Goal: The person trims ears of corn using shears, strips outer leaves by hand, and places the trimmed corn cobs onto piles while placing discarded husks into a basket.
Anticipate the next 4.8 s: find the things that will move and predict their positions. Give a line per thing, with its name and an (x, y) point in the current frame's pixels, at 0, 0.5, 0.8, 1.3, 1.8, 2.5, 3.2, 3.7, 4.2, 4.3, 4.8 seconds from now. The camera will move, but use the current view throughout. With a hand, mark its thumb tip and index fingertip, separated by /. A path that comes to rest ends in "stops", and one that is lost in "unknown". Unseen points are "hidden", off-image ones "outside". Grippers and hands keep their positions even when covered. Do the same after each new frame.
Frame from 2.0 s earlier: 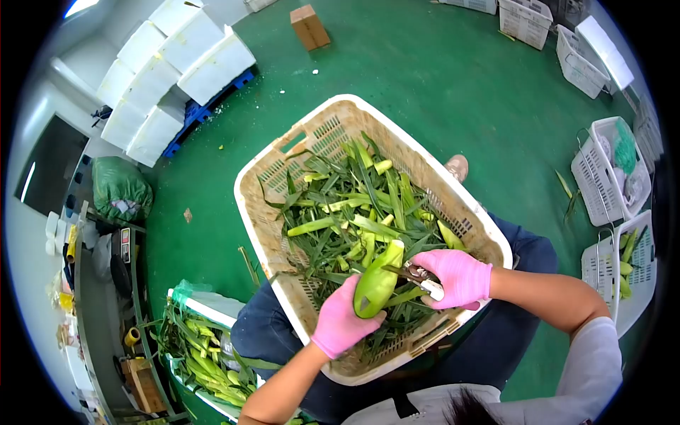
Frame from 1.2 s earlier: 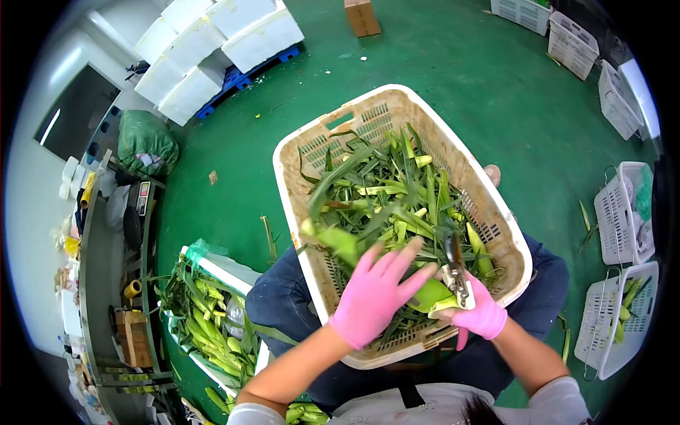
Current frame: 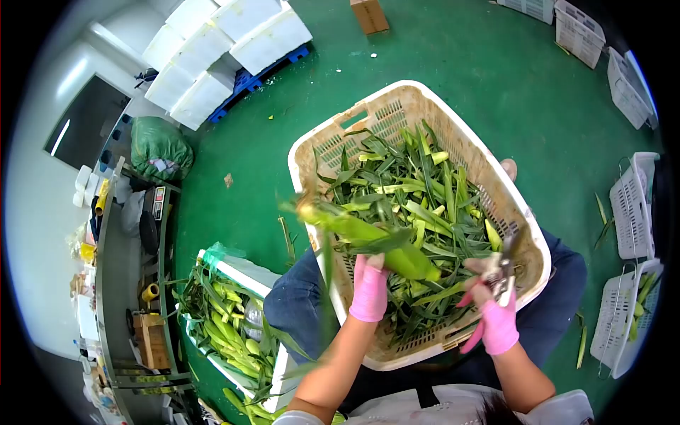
pruning shears with pink handles: (500, 276) (452, 251) (466, 248) (510, 197) (462, 294) (452, 332) (437, 323) (420, 336) (406, 381) (400, 377) (404, 366)
green ear of corn: (382, 244) (407, 262) (421, 298) (419, 269) (412, 303) (405, 297) (387, 318) (326, 406) hidden hidden hidden
left hand: (377, 256)/(383, 234) (402, 277)/(392, 251) (414, 277)/(418, 263) (416, 282)/(428, 256) (417, 319)/(420, 282) (409, 322)/(407, 277) (392, 339)/(393, 289) (327, 415)/(345, 382) outside (226, 414)/(223, 412) (261, 349)/(235, 345)
right hand: (475, 290)/(479, 263) (437, 258)/(448, 235) (451, 267)/(445, 247) (504, 224)/(478, 207) (453, 331)/(455, 275) (444, 371)/(440, 337) (424, 351)/(424, 332) (411, 353)/(403, 327) (370, 393)/(367, 368) (367, 392)/(365, 366) (378, 387)/(378, 360)

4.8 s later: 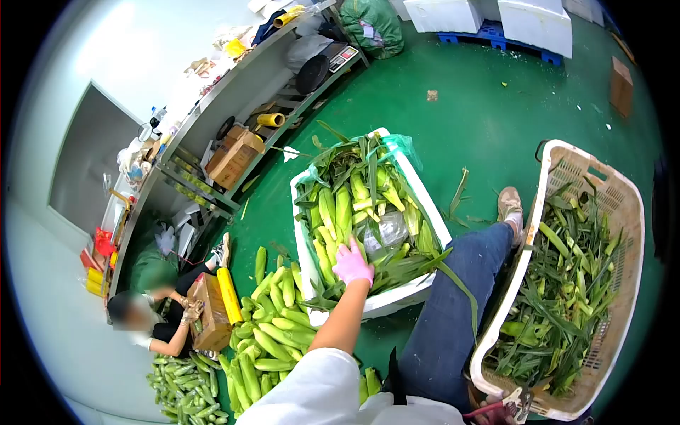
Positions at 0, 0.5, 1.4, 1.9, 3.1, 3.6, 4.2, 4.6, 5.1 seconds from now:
pruning shears with pink handles: (520, 402) (548, 406) (596, 375) (575, 374) (562, 375) (568, 378) (521, 384) (517, 386) (546, 380)
pale green ear of corn: (359, 253) (366, 233) (570, 344) (553, 351) (535, 295) (527, 316) hidden hidden hidden
pale green ear of corn: (333, 253) (333, 253) (333, 253) (333, 253) (333, 253) (333, 253) (333, 253) (339, 257) (537, 242)
left hand: (369, 265)/(349, 240) (387, 249)/(355, 220) (576, 371)/(592, 334) (579, 365)/(571, 354) (550, 294)/(561, 292) (545, 312)/(555, 303) (250, 318)/(239, 313) (360, 269)/(340, 271) (483, 277)/(476, 232)
right hand: (491, 406)/(496, 379) (523, 421)/(531, 386) (577, 393)/(605, 362) (566, 388)/(574, 374) (545, 392)/(547, 378) (554, 390)/(552, 381) (518, 392)/(507, 381) (512, 395)/(499, 385) (523, 399)/(541, 365)

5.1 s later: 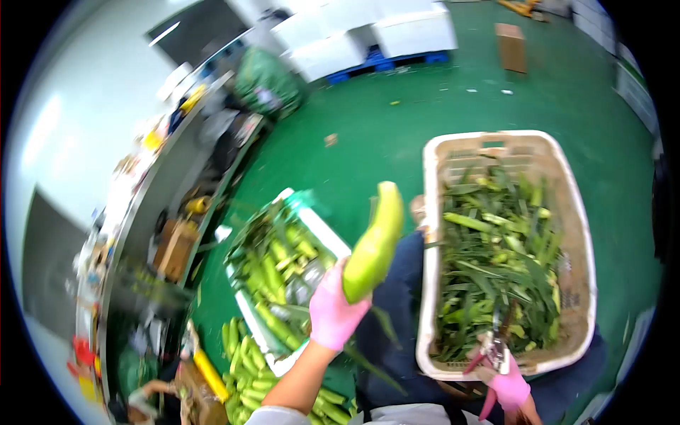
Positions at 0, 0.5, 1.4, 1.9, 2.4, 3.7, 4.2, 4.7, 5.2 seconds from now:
pruning shears with pink handles: (495, 348) (544, 328) (562, 317) (544, 346) (572, 310) (524, 337) (533, 356) (531, 332) (465, 388)
pale green ear of corn: (372, 250) (526, 301) (530, 297) (503, 264) (453, 264) (494, 305) (485, 277) (425, 282) (218, 407)
left hand: (369, 289)/(344, 257) (486, 324)/(512, 288) (520, 327)/(512, 285) (489, 277)/(502, 265) (444, 282)/(460, 248) (483, 308)/(495, 288) (474, 279)/(485, 260) (398, 288)/(419, 263) (208, 394)/(216, 391)
right hand: (475, 374)/(484, 337) (535, 348)/(529, 335) (560, 342)/(539, 330) (541, 374)/(515, 336) (581, 319)/(558, 303) (507, 361)/(516, 321) (524, 381)/(511, 360) (527, 341)/(505, 335) (438, 405)/(439, 389)

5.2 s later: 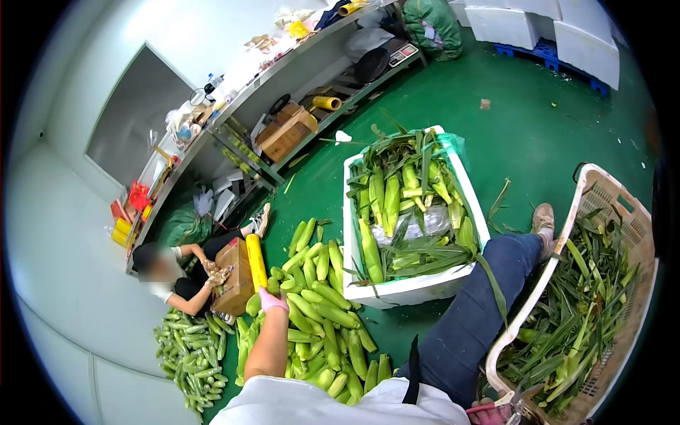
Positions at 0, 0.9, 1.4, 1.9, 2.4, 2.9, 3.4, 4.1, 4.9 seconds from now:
pruning shears with pink handles: (513, 405) (521, 398) (568, 373) (571, 395) (563, 417) (558, 406) (572, 370) (581, 388) (598, 370)
green ear of corn: (371, 255) (384, 210) (591, 312) (580, 363) (560, 382) (615, 307) (586, 327) (557, 313) (293, 270)
left hand: (258, 284)/(267, 283) (384, 230)/(372, 215) (575, 335)/(592, 286) (560, 381)/(590, 348) (547, 392)/(567, 376) (618, 307)/(617, 276) (580, 312)/(587, 306) (568, 265)/(573, 292) (304, 273)/(293, 273)
right hand: (488, 408)/(491, 394) (489, 407)/(503, 383) (546, 393)/(564, 362) (560, 400)/(581, 382) outside/(554, 416) (538, 423)/(549, 396) (550, 378)/(578, 360) (561, 391)/(574, 377) (589, 377)/(609, 365)

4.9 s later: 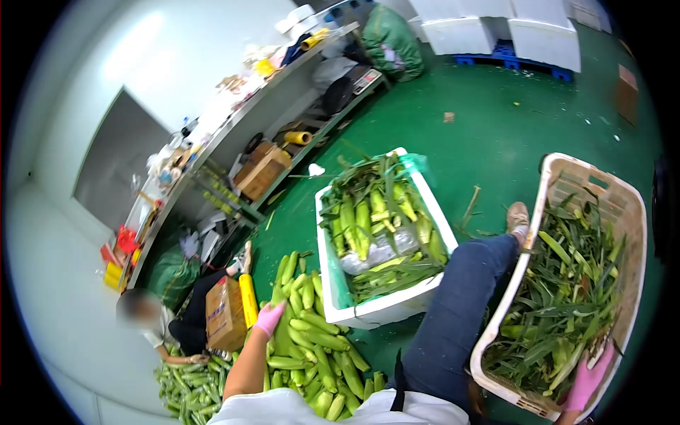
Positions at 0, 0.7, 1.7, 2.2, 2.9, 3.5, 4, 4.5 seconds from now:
pruning shears with pink handles: (597, 348) (506, 394) (601, 378) (587, 359) (589, 377) (581, 375) (567, 384) (550, 394)
green ear of corn: hidden hidden (598, 342) (573, 341) (594, 330) (563, 320) (536, 365) (543, 362)
left hand: (285, 302)/(277, 303) (439, 244)/(444, 250) (595, 339)/(584, 351) (579, 336)/(567, 345) (580, 329)/(582, 315) (576, 314)/(569, 312) (552, 367)/(540, 372) (545, 347)/(530, 387)
right hand: (589, 356)/(609, 340) (484, 389)/(483, 378) (582, 398)/(603, 364) (575, 374)/(578, 366) (566, 386)/(592, 364) (562, 386)/(586, 368) (548, 399)/(560, 373) (532, 420)/(534, 398)

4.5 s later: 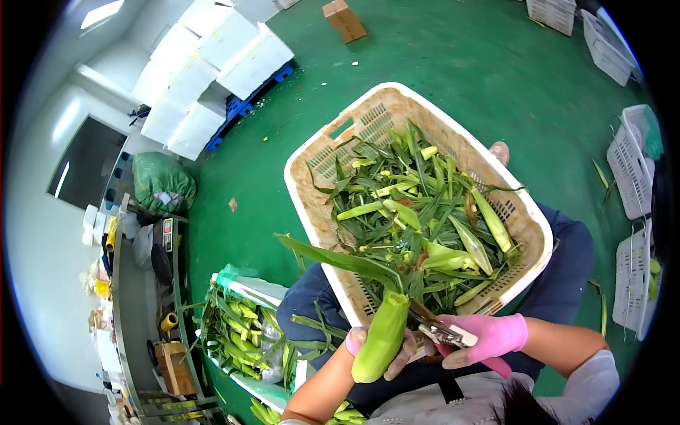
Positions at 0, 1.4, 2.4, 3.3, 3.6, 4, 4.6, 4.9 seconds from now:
pruning shears with pink handles: (440, 331) hidden (380, 333) (480, 246) (473, 246) (485, 240) (443, 297) (461, 278)
pale green ear of corn: hidden (273, 366) (277, 352) (421, 263) (413, 252) (424, 275) (389, 278) (381, 291)
left hand: (358, 335)/(404, 354) (263, 380)/(265, 377) (280, 363)/(270, 364) (401, 312)/(400, 277) (386, 282)/(395, 270) (393, 301)/(402, 254) (389, 288)/(402, 276) (377, 303)/(389, 285)
right hand: (445, 368)/(430, 348) (434, 192)/(435, 160) (376, 360)/(373, 330) (478, 288)/(470, 230) (468, 268)/(464, 240) (479, 273)/(465, 248) (440, 320)/(441, 290) (442, 311)/(447, 285)

